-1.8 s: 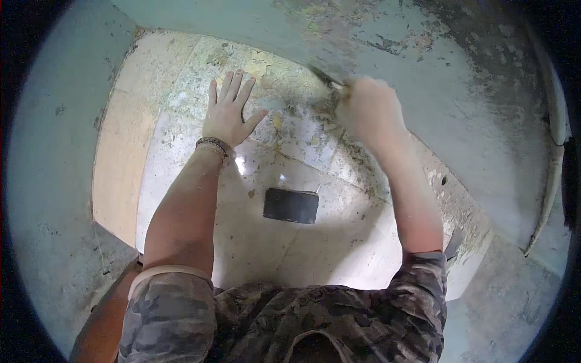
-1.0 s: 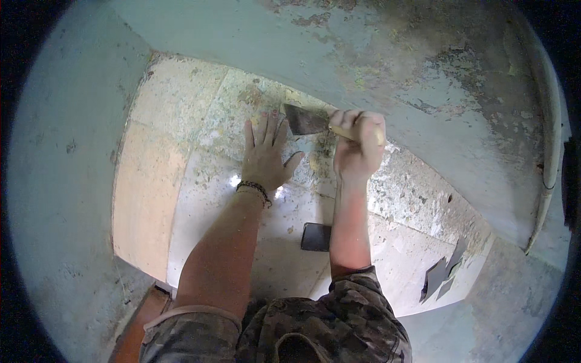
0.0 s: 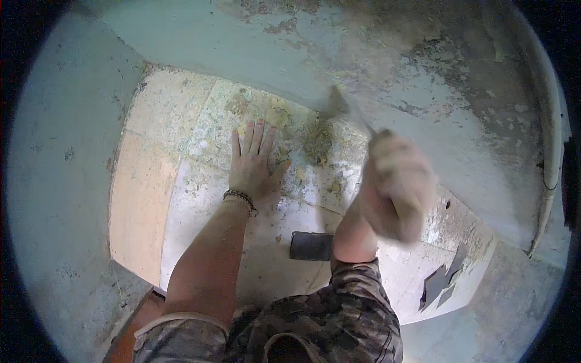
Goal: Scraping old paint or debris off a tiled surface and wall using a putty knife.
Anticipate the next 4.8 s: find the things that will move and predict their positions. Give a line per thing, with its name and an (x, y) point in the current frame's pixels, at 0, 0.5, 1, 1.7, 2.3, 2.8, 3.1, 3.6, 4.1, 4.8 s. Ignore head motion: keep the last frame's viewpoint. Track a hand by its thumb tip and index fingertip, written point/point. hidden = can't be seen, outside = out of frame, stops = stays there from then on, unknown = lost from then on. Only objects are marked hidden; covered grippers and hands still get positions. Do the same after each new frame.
metal putty knife with wooden handle: (370, 132) (370, 128) (384, 133) (390, 141) (380, 132) (388, 147) (403, 151) (377, 136) (383, 136) (390, 151)
right hand: (401, 193)/(376, 175) (400, 190)/(380, 172) (403, 212)/(380, 185) (419, 225)/(387, 192) (394, 202)/(372, 181) (399, 230)/(379, 203) (433, 257)/(408, 219) (412, 196)/(374, 182) (403, 213)/(379, 184) (411, 224)/(385, 208)

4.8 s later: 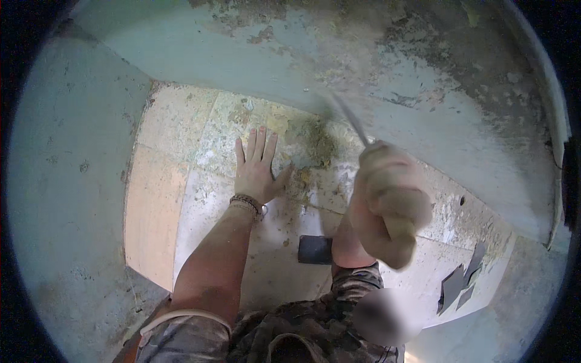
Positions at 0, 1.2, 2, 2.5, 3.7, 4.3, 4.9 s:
metal putty knife with wooden handle: (366, 143) (359, 135) (341, 153) (380, 168) (357, 145) (349, 141) (360, 146)
right hand: (396, 216)/(368, 202) (365, 162)/(370, 150) (336, 173)/(342, 163) (382, 189)/(387, 186) (355, 170)/(361, 146) (344, 161)/(355, 145) (355, 162)/(363, 150)

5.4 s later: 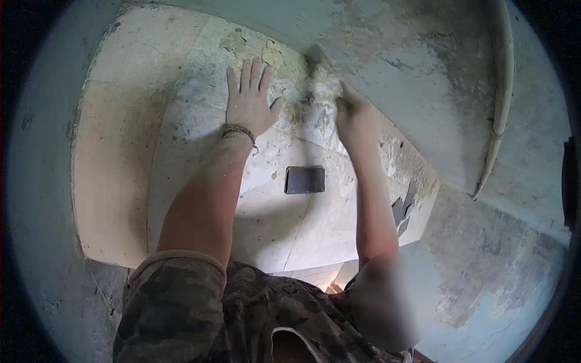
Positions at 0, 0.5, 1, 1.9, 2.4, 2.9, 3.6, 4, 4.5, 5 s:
metal putty knife with wooden handle: (340, 83) (324, 79) (340, 81) (328, 76) (308, 31) (345, 79) (363, 87) (359, 76) (369, 101) (362, 96)
right hand: (338, 99)/(340, 85) (326, 92)/(326, 84) (340, 95)/(344, 83) (329, 93)/(333, 77) (311, 52)/(311, 39) (338, 86)/(338, 77) (362, 103)/(359, 90) (363, 87)/(362, 75) (369, 111)/(367, 101) (365, 108)/(362, 97)

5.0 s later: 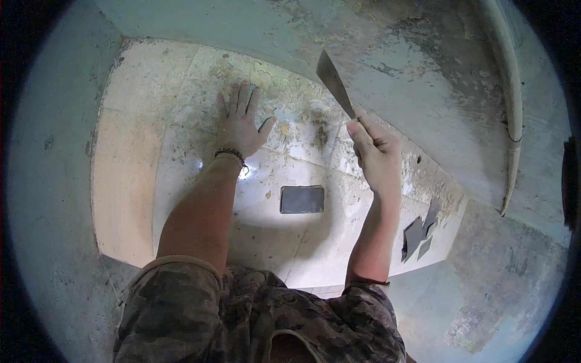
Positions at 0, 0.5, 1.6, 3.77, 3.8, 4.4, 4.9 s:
metal putty knife with wooden handle: (350, 112) (337, 105) (307, 89) (310, 93) (317, 100) (334, 103) (319, 97)
right hand: (352, 124)/(352, 112) (338, 120)/(340, 110) (313, 102)/(309, 90) (307, 104)/(307, 91) (315, 111)/(313, 99) (337, 114)/(340, 107) (327, 114)/(331, 106)

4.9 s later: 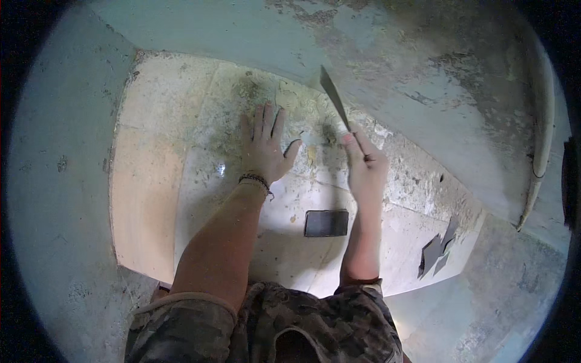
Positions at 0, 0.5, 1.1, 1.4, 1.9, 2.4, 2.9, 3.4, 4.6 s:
metal putty knife with wooden handle: (346, 123) (346, 122) (334, 120) (336, 124) (335, 109) (353, 126) (337, 121) (302, 109) (310, 107)
right hand: (353, 142)/(357, 132) (349, 137)/(350, 124) (335, 138)/(341, 128) (343, 140)/(350, 131) (340, 130)/(344, 118) (351, 137)/(354, 127) (337, 135)/(339, 125) (307, 123)/(312, 116) (311, 123)/(319, 114)

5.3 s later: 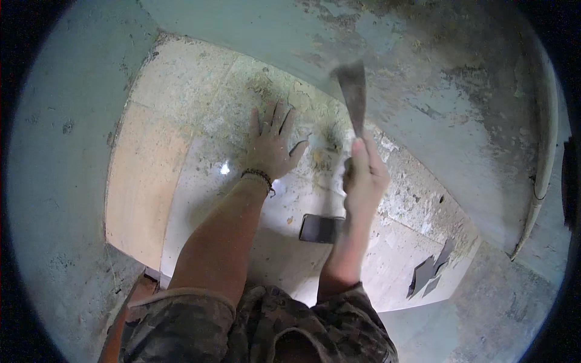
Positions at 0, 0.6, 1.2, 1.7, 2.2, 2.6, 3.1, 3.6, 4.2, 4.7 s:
metal putty knife with wooden handle: (358, 127) (353, 107) (329, 84) (356, 120) (357, 105) (396, 130) (326, 89) (370, 222) stops
left hand: (304, 140)/(291, 105) (302, 139)/(289, 104) (300, 140)/(291, 107) (303, 141)/(290, 106) (301, 138)/(289, 104) (303, 140)/(290, 107) (295, 140)/(290, 108) (297, 134)/(286, 101) (401, 121)/(434, 104) (368, 162)/(387, 150)
right hand: (356, 136)/(352, 127) (349, 123)/(345, 109) (330, 103)/(331, 91) (353, 131)/(349, 118) (354, 122)/(353, 108) (377, 124)/(371, 111) (331, 115)/(329, 96) (354, 232)/(367, 229) stops

